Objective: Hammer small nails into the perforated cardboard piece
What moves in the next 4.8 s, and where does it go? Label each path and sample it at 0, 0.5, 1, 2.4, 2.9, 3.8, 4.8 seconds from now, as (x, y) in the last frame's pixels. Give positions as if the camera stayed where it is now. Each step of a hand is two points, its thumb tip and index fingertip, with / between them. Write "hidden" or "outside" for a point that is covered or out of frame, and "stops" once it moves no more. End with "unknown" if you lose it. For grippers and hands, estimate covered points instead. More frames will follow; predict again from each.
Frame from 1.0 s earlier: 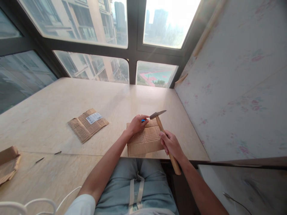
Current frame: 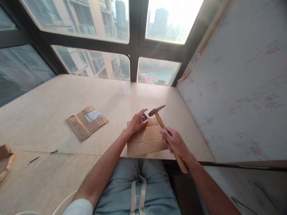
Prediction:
wooden-handled hammer: (164, 127) (163, 130) (164, 128) (171, 123) (170, 123) (164, 121) (163, 124)
left hand: (147, 120)/(148, 110) (146, 120)/(149, 112) (147, 121)/(149, 113) (131, 121)/(129, 122) (130, 120)/(127, 115) (147, 117)/(149, 118) (146, 116)/(147, 117)
right hand: (161, 130)/(164, 137) (160, 131)/(164, 138) (161, 131)/(165, 137) (165, 125)/(168, 125) (164, 123)/(167, 125) (159, 123)/(160, 127) (159, 125)/(159, 131)

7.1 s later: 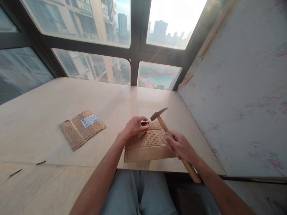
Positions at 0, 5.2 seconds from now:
small dark nail: (16, 173) (142, 119)
left hand: (148, 126)/(149, 122) (143, 118)/(142, 116)

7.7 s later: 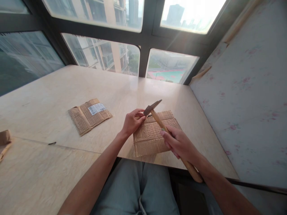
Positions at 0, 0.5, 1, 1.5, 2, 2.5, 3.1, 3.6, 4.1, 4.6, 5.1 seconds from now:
wooden-handled hammer: (166, 131) (171, 124) (188, 124) (190, 131) (204, 139) (182, 125) (173, 125) (173, 125) (183, 135) (176, 149) (184, 157)
left hand: (146, 117)/(146, 111) (147, 118)/(146, 112) (137, 122)/(133, 120) (140, 121)/(137, 119) (119, 129)/(115, 126) (155, 118)/(156, 113) (153, 115)/(154, 116) (151, 117)/(153, 113) (105, 128)/(105, 123) (43, 150)/(49, 144) (54, 139)/(53, 141)
right hand: (161, 131)/(167, 139) (167, 127)/(172, 137) (178, 123)/(183, 127) (180, 129)/(184, 132) (192, 134)/(192, 138) (175, 126)/(175, 130) (168, 127)/(165, 127) (167, 127)/(165, 128) (177, 134)/(170, 133) (170, 168)/(162, 154) (177, 178)/(166, 162)

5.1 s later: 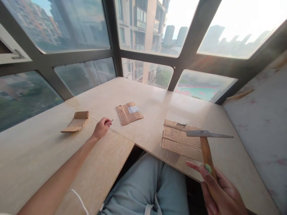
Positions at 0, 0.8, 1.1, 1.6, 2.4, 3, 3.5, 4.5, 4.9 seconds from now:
wooden-handled hammer: (208, 159) (225, 171) (229, 171) (228, 170) (216, 161) (202, 137) (196, 136) stops
small dark nail: (111, 121) (189, 115) (192, 113) (192, 120) (179, 122) (179, 122) stops
left hand: (112, 121)/(111, 123) (190, 118)/(185, 117) (193, 116)/(191, 111) (190, 120)/(191, 119) (178, 121)/(179, 117) (177, 122)/(180, 118) (176, 123)/(179, 116) (176, 123)/(175, 118) (176, 123)/(176, 119)
right hand: (200, 168)/(189, 162) (222, 175)/(202, 172) (225, 175)/(205, 170) (224, 172)/(205, 169) (211, 163)/(197, 162) (197, 137)/(192, 140) (190, 134)/(188, 139) (190, 136)/(190, 141) (190, 137)/(191, 142)

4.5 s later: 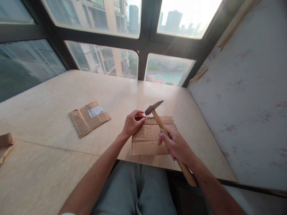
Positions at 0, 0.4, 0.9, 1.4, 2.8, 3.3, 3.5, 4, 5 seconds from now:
wooden-handled hammer: (164, 131) (165, 133) (166, 132) (178, 144) (184, 141) (184, 140) (184, 140) (183, 141) (187, 133)
left hand: (146, 119)/(144, 114) (146, 119)/(145, 114) (145, 120)/(146, 114) (133, 118)/(131, 112) (134, 170)/(133, 164) (130, 157)/(134, 155) (136, 153)/(137, 153) (135, 145)/(132, 142) (144, 131)/(141, 126)
right hand: (159, 133)/(161, 139) (160, 134)/(162, 139) (161, 134)/(163, 140) (171, 145)/(174, 154) (183, 140)/(181, 140) (180, 139)/(179, 140) (181, 140)/(180, 141) (182, 141)/(181, 139) (174, 133)/(169, 128)

